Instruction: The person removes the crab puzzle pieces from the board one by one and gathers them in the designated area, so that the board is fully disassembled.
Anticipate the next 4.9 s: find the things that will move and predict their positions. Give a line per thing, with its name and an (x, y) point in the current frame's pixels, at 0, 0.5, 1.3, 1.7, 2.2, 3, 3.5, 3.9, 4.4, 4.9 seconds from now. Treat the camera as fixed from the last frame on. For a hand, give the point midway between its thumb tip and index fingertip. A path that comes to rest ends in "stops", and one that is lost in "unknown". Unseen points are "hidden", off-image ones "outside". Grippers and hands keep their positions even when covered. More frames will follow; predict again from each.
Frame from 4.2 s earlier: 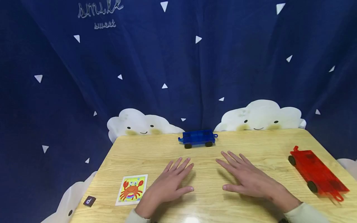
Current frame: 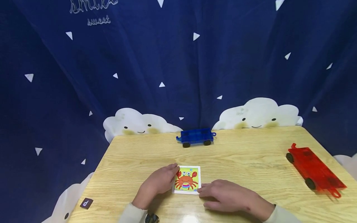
white-framed crab puzzle board: (187, 180) (193, 182) stops
left hand: (178, 171) (184, 175) (197, 191) (198, 191) (199, 195) (197, 193) (201, 197) stops
right hand: (202, 199) (209, 199) (203, 170) (201, 170) (192, 168) (187, 170) stops

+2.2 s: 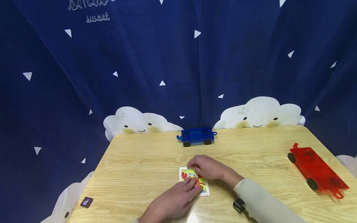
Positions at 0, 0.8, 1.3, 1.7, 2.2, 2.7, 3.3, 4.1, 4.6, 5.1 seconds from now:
yellow puzzle piece with red claw: (185, 174) (185, 174) (185, 174) (185, 174) (185, 174) (185, 174) (185, 174) (185, 174) (188, 171) (208, 168)
right hand: (192, 168) (187, 169) (188, 168) (188, 167) (187, 167) (187, 167) (188, 167) (186, 168) (189, 165) (208, 161)

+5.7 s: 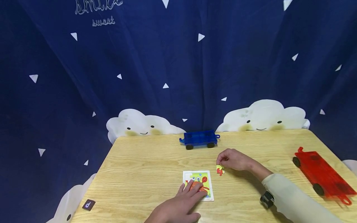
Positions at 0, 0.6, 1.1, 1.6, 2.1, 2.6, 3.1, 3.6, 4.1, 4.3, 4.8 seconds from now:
left hand: (205, 203) (205, 203) (205, 203) (205, 204) (209, 209) stops
right hand: (221, 164) (220, 164) (220, 164) (208, 166) (196, 172) (195, 174) (196, 174) (197, 174) (197, 172) stops

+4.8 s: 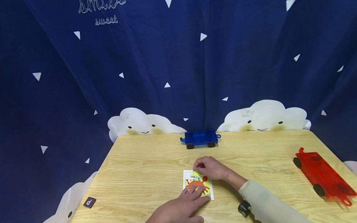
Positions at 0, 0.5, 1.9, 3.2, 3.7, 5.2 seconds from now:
yellow puzzle piece with crab eyes: (197, 176) (197, 176) (216, 169) (241, 169) stops
right hand: (197, 170) (197, 170) (215, 162) (240, 164) (235, 162) (204, 175)

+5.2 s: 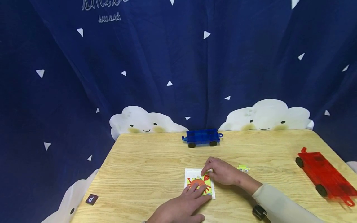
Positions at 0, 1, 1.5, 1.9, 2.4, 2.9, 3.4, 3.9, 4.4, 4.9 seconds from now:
yellow puzzle piece with claw and blue bubble: (206, 177) (206, 176) (205, 175) (206, 174) (223, 170) (245, 167) (258, 167) (262, 168) stops
right hand: (206, 174) (205, 170) (204, 169) (206, 167) (222, 163) (243, 161) (256, 162) (260, 162) (260, 162) (249, 162)

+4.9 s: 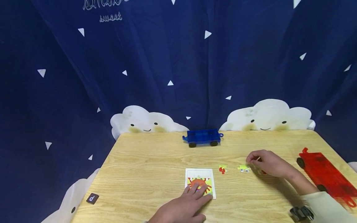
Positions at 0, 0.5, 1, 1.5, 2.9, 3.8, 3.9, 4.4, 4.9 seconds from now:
puzzle piece with orange crab body and legs: (192, 182) (192, 182) (192, 182) (192, 182) (193, 182) (211, 175) (216, 175) (226, 178) (226, 182)
right hand: (250, 163) (213, 169) (194, 174) (195, 176) (193, 176) (212, 169) (216, 169) (225, 172) (225, 176)

